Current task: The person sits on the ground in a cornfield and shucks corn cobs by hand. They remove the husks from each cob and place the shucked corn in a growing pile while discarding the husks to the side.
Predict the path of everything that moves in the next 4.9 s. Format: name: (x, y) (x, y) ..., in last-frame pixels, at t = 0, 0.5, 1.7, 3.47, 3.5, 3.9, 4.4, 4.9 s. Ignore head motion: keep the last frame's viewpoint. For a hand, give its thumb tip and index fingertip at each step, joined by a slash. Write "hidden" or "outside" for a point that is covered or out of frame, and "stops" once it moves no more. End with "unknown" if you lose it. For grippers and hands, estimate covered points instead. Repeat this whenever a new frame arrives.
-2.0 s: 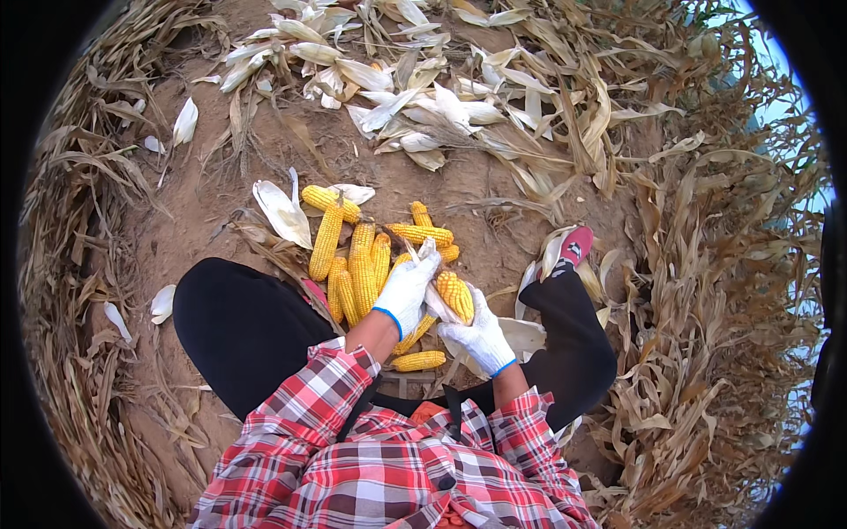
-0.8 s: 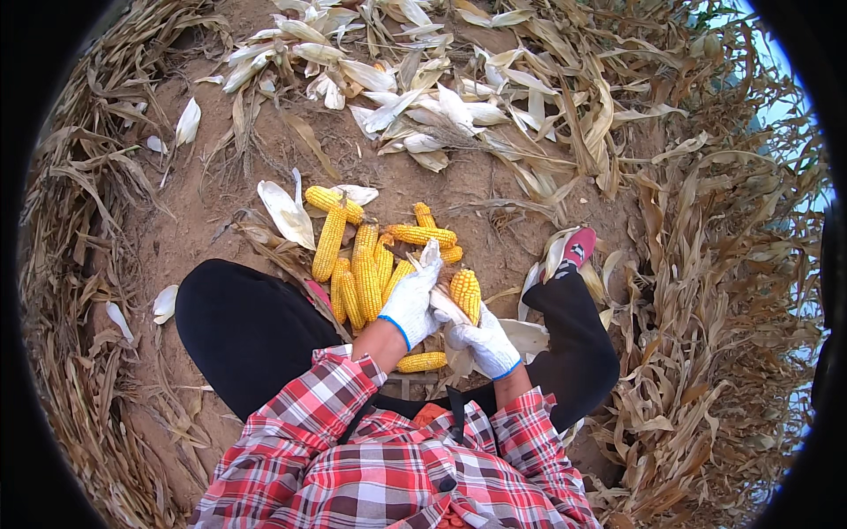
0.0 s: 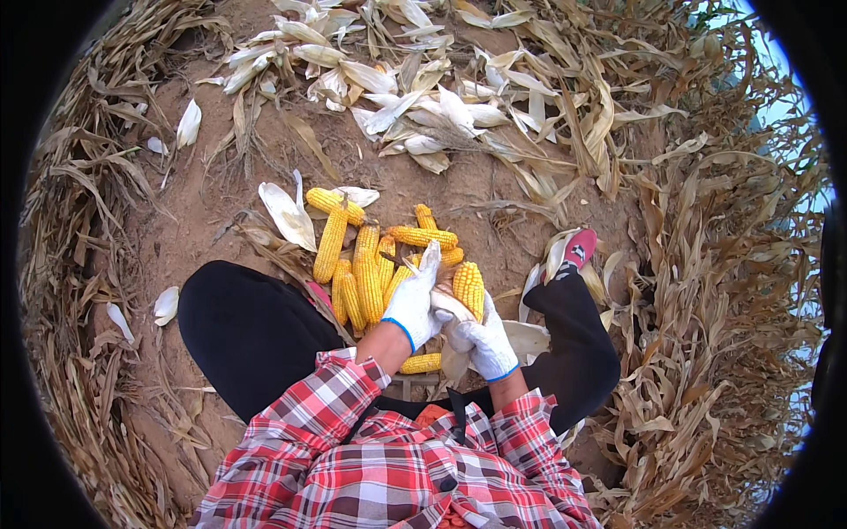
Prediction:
yellow corn cob: (467, 292) (490, 287) (500, 266) (394, 256) stops
dry corn stalk with leaves: (525, 168) (525, 168) (525, 168) (525, 168) (525, 168) (525, 168) (525, 168) (558, 204)
left hand: (433, 255)/(451, 258) (442, 267)/(451, 266) (452, 299)/(430, 268) (506, 411)/(496, 387) (509, 410)/(497, 389) (494, 435)/(489, 422) (467, 343)/(461, 321) (451, 279)/(448, 274)
right hand: (463, 321)/(467, 282) (496, 300)/(469, 288) (480, 288)/(477, 287) (558, 407)/(557, 410) (555, 409)/(554, 415) (554, 428)/(554, 437) (562, 189)/(572, 172) (566, 214)/(572, 217)

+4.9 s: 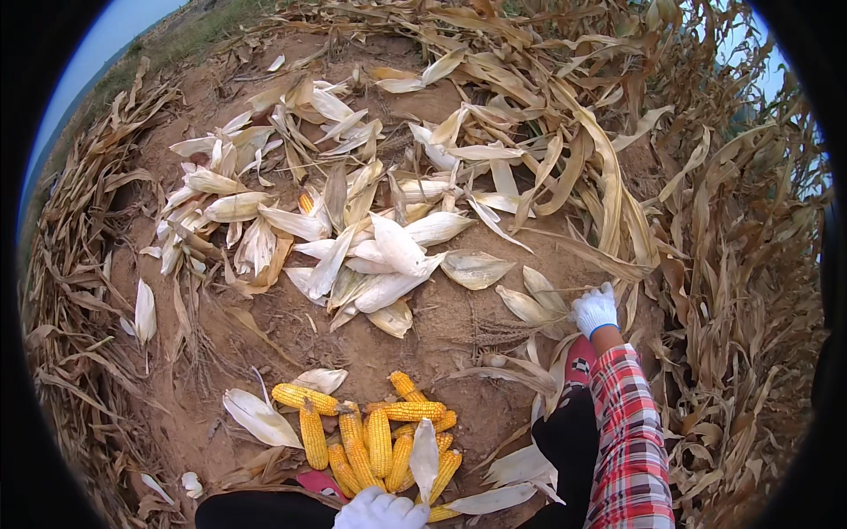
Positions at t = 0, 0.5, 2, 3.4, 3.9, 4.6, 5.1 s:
long ear of corn: (398, 246) (398, 246) (393, 455) (415, 457) (367, 441) (424, 445) (435, 450)
pale corn husk with brown silk: hidden hidden (401, 471) (451, 512) outside hidden hidden
left hand: (421, 528)/(418, 522) outside (406, 498)/(394, 467) (413, 492)/(413, 472) (335, 450)/(362, 456) (392, 481)/(409, 459) (409, 479)/(428, 475)
right hand: (573, 311)/(582, 311) (628, 332)/(627, 327) (414, 520)/(404, 492) (489, 462)/(462, 458) outside (488, 520)/(501, 489) outside

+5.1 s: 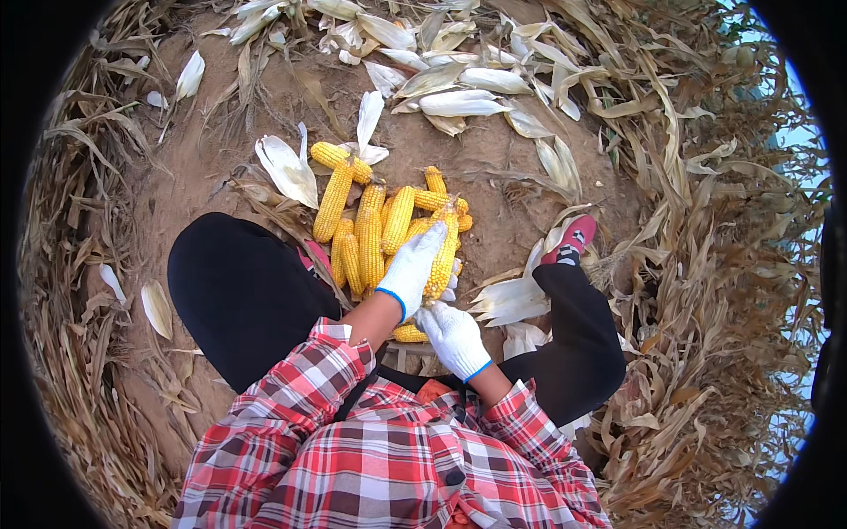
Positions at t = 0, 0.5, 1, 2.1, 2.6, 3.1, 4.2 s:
long ear of corn: (441, 251) (448, 249) (463, 286) (433, 283) stops
plump ear of corn: (459, 103) (459, 103) (459, 103) (463, 101) (462, 132) (418, 207) (390, 214)
long white husk leaf: hidden hidden hidden hidden (487, 135) (538, 223) (416, 321)
left hand: (442, 227)/(451, 242) (469, 251)/(460, 235) (474, 318)/(451, 269) (400, 196)/(397, 189) (408, 206)/(401, 193) (419, 212)/(431, 212) (408, 210)/(396, 210)
right hand: (412, 319)/(422, 321) (480, 297)/(486, 284) (498, 249)/(504, 251) (441, 98)/(440, 106) (448, 174)/(438, 170) (500, 222)/(485, 223) (463, 321)/(459, 301)

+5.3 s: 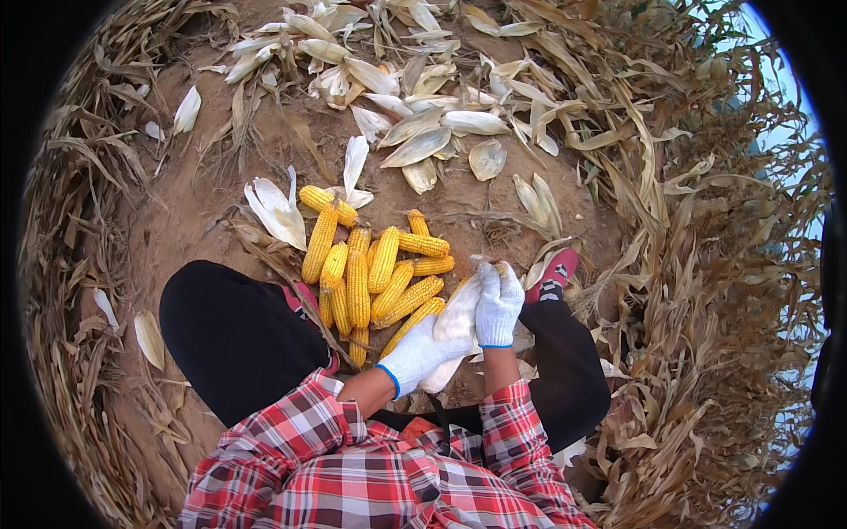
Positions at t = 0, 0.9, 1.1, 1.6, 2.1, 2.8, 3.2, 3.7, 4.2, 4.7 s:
plump ear of corn: (457, 324) (406, 269) (404, 281) (421, 275) (426, 305) (424, 304) (422, 302) (416, 295) stops
corn shank with husk remnants: hidden (420, 335) (413, 341) (447, 343) (508, 321) (499, 322) (499, 318) (461, 304) (462, 296) hidden
left hand: (468, 341)/(461, 326) (412, 268)/(413, 271) (411, 273)/(407, 276) (434, 299)/(398, 276) (438, 330)/(408, 308) (434, 326)/(405, 311) (428, 320)/(406, 300) (460, 329)/(450, 304) (454, 316)/(446, 290) (457, 321)/(446, 297)
right hand: (485, 270)/(480, 270) (410, 338)/(412, 341) (401, 352)/(414, 346) (431, 358)/(443, 348) (491, 328)/(498, 328) (480, 329)/(492, 328) (488, 322)/(482, 323) (487, 310)/(466, 302) (472, 320)/(492, 299) (659, 312)/(680, 297)

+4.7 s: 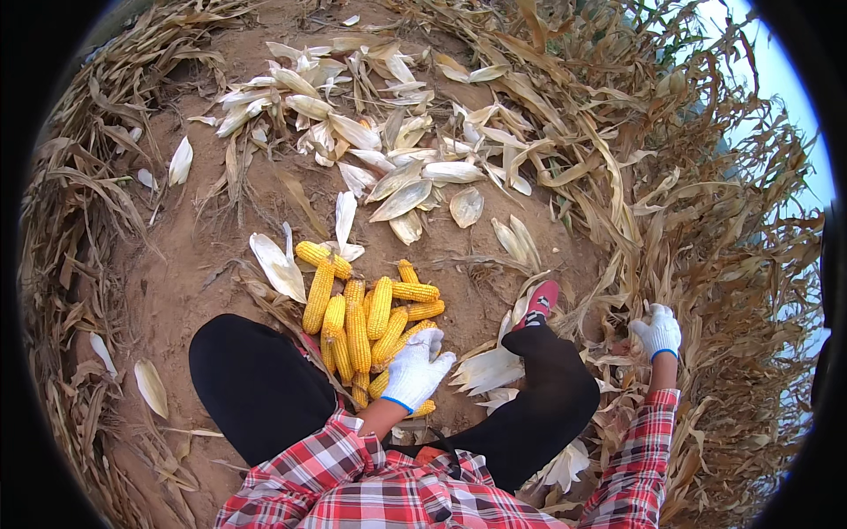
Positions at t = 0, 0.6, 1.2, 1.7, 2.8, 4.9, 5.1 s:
small ear of corn: (373, 160) (373, 160) (365, 157) (360, 192) (462, 384) (479, 369) (484, 369)
left hand: (451, 358)/(438, 338) (438, 350)/(426, 347) (401, 315)/(401, 311) (406, 304)/(403, 310) (451, 369)/(443, 364) (446, 353)/(448, 342) (451, 354)/(451, 343)
right hand: (635, 324)/(653, 307) (409, 237)/(402, 206) (367, 184)/(375, 162) (376, 222)/(380, 205) (440, 414)/(462, 376) (467, 376)/(463, 363) (464, 381)/(464, 365)

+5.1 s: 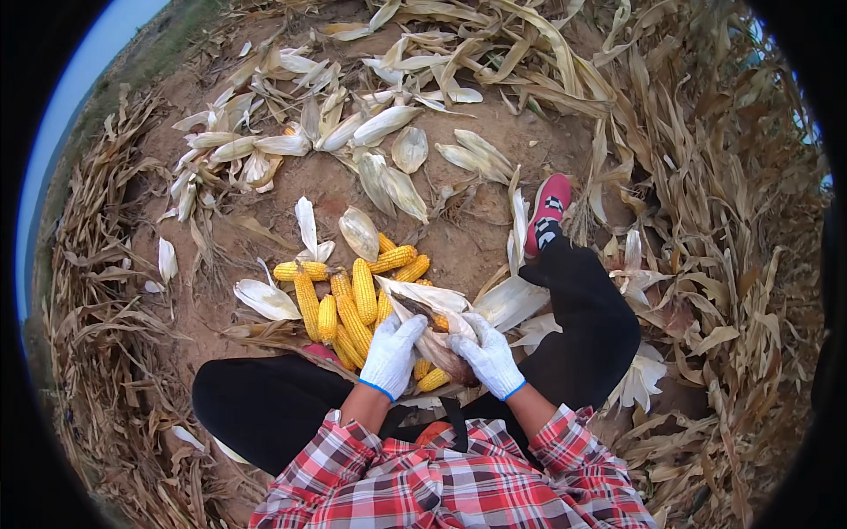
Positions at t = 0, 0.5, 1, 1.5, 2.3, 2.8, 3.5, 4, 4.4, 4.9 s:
small ear of corn: (443, 331) (444, 338) (437, 356) (442, 346) (445, 350) (448, 326) (483, 277) (519, 247) (507, 255) (517, 252)
left hand: (422, 318)/(424, 304) (428, 322)/(429, 324) (430, 340)/(435, 330) (426, 324)/(430, 313) (424, 323)/(436, 322) (409, 309)/(415, 300) (473, 323)/(482, 295) (491, 344)/(497, 324) (513, 357)/(501, 315) (497, 387)/(487, 349)
right hand: (452, 341)/(456, 319) (456, 342)/(455, 326) (451, 352)/(445, 343) (461, 330)/(438, 342) (458, 352)/(453, 346) (474, 318)/(446, 328) (488, 274)/(474, 278) (517, 230)/(511, 227) (504, 249)/(502, 243) (505, 253)/(516, 236)

